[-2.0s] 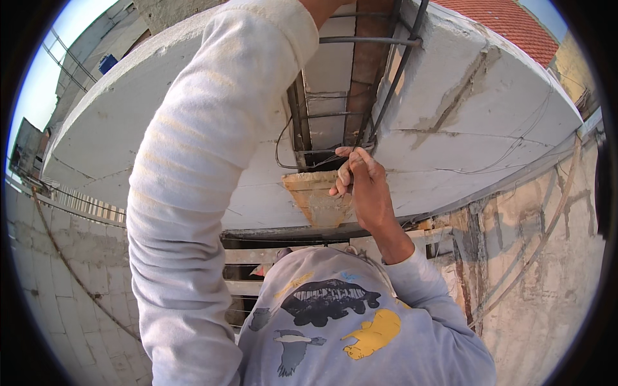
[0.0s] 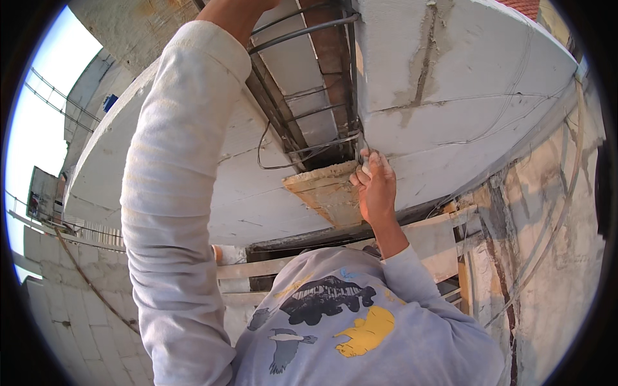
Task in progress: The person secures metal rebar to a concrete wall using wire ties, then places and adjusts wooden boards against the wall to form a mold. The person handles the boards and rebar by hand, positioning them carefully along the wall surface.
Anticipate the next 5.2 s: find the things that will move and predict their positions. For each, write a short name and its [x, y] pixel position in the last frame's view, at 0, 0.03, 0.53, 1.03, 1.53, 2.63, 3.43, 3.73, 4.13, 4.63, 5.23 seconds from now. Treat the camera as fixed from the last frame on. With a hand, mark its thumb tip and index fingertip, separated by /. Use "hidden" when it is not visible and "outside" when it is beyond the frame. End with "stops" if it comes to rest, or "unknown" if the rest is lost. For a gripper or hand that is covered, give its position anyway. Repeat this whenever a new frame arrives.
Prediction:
thin metal tie wire: [288, 165] [288, 165] [299, 166] [316, 162] [316, 162] [322, 163] [321, 163] [327, 161] [323, 165] [316, 170] [329, 172]
right hand: [369, 158]/[363, 156] [369, 161]/[362, 158] [371, 170]/[372, 164] [375, 169]/[378, 156] [374, 172]/[374, 163] [375, 171]/[373, 165] [369, 175]/[367, 166] [371, 176]/[372, 165] stops

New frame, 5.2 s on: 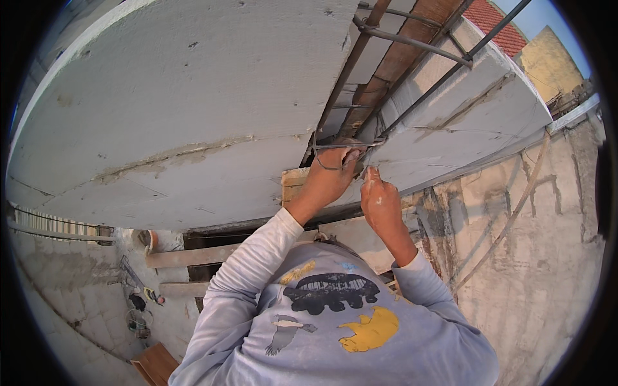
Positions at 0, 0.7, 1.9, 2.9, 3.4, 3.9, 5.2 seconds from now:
thin metal tie wire: [328, 168] [319, 177] [306, 182] [271, 178] [274, 168] [298, 168] [302, 176]
left hand: [356, 157]/[360, 149] [359, 153]/[356, 157] [360, 152]/[356, 143] [364, 155]/[359, 148] [364, 151]/[363, 152] [371, 150]/[366, 148] [350, 194]/[351, 172]
right hand: [366, 182]/[369, 172] [351, 184]/[351, 176] [373, 162]/[374, 153] [360, 168]/[369, 162] [362, 163]/[369, 160] [367, 165]/[371, 162] [349, 143]/[333, 143]

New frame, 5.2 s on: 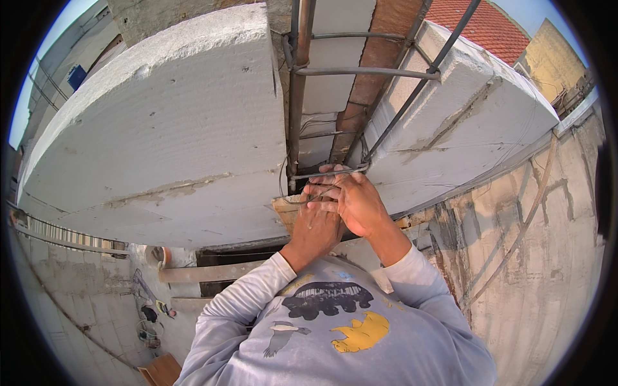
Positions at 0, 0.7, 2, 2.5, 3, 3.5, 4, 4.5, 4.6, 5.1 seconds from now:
thin metal tie wire: [293, 203] [327, 153] [283, 204] [284, 204] [271, 196] [263, 190] [255, 195] [280, 197] [282, 199] [276, 198]
left hand: [343, 218]/[343, 197] [361, 195]/[354, 190] [355, 179]/[347, 166] [355, 173]/[357, 168] [339, 199]/[340, 180] [353, 212]/[348, 184] [354, 176]/[346, 163] [353, 180]/[344, 169] [349, 183]/[346, 175] [264, 181]/[295, 174]
right hand: [335, 170]/[321, 170] [345, 162]/[332, 163] [361, 190]/[364, 183] [356, 187]/[362, 184] [347, 188]/[346, 184] [347, 172]/[366, 174] [351, 174]/[364, 170] [359, 198]/[370, 180] [355, 204]/[362, 183] [308, 235]/[303, 226]

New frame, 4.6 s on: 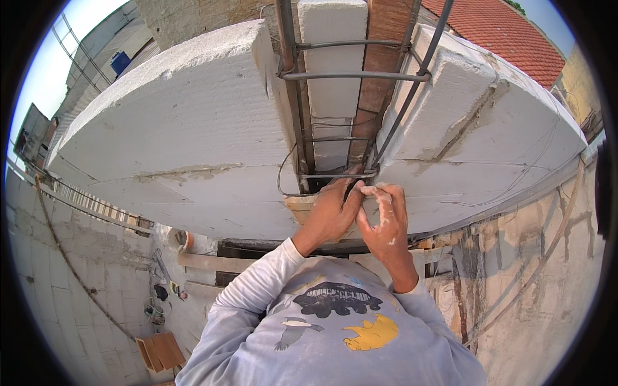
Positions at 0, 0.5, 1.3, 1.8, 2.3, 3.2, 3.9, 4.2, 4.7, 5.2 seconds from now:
thin metal tie wire: [291, 195] [281, 191] [296, 165] [311, 165] [316, 169] [308, 162] [309, 154] [307, 144] [313, 115] [311, 111]
left hand: [357, 188]/[358, 181] [271, 173]/[302, 171] [286, 200]/[285, 193] [284, 154]/[274, 154] [290, 158]/[281, 156] [291, 150]/[281, 149] [290, 117]/[285, 67] [291, 118]/[283, 70] [290, 112]/[289, 73] [279, 160]/[287, 143]
right hand: [361, 209]/[367, 188] [307, 230]/[302, 221] [303, 173]/[297, 175] [297, 180]/[299, 179] [305, 185]/[299, 180] [317, 174]/[311, 180] [324, 161]/[318, 168] [331, 139]/[328, 137] [312, 117]/[319, 106] [314, 101]/[311, 74]

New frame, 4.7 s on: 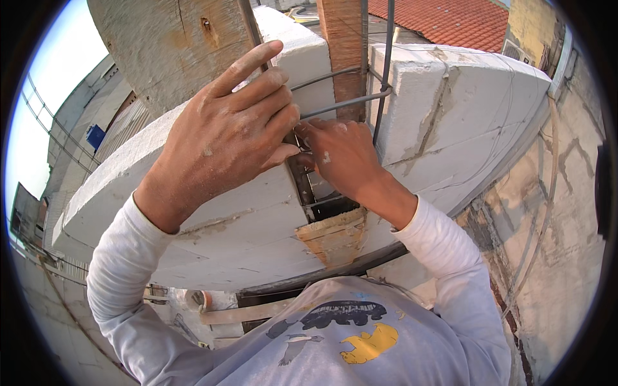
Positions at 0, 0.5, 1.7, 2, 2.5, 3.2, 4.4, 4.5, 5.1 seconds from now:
thin metal tie wire: [303, 150] [301, 146] [289, 166] [286, 165] [284, 164] [283, 153] [270, 148] stops
left hand: [287, 152]/[279, 119] [284, 197]/[287, 180] [293, 190]/[288, 172] [292, 181]/[277, 173] [290, 178]/[279, 165] [293, 171]/[278, 165] [280, 165]/[272, 164] [280, 165]/[270, 164] [280, 170]/[270, 167]
right hand: [303, 152]/[306, 140] [301, 137]/[293, 114] [289, 159]/[283, 152] [289, 152]/[280, 156] [282, 152]/[276, 150] [289, 121]/[276, 132] [270, 119]/[264, 122] [268, 120]/[264, 124] [269, 122]/[260, 120]

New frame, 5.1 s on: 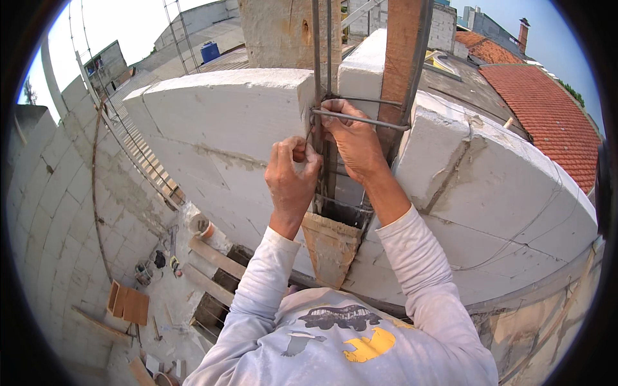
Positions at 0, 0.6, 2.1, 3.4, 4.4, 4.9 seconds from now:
thin metal tie wire: [311, 130] [314, 182] [317, 133] [316, 125] [319, 116] hidden
left hand: [312, 151]/[303, 142] [316, 188]/[311, 175] [314, 152]/[306, 129] [322, 138]/[310, 122] [317, 128]/[314, 125] [315, 126]/[312, 127]
right hand: [323, 114]/[319, 109] [318, 184]/[316, 182] [319, 131]/[330, 115] [321, 147]/[321, 125] [475, 47]/[471, 33] [429, 58]/[427, 46]

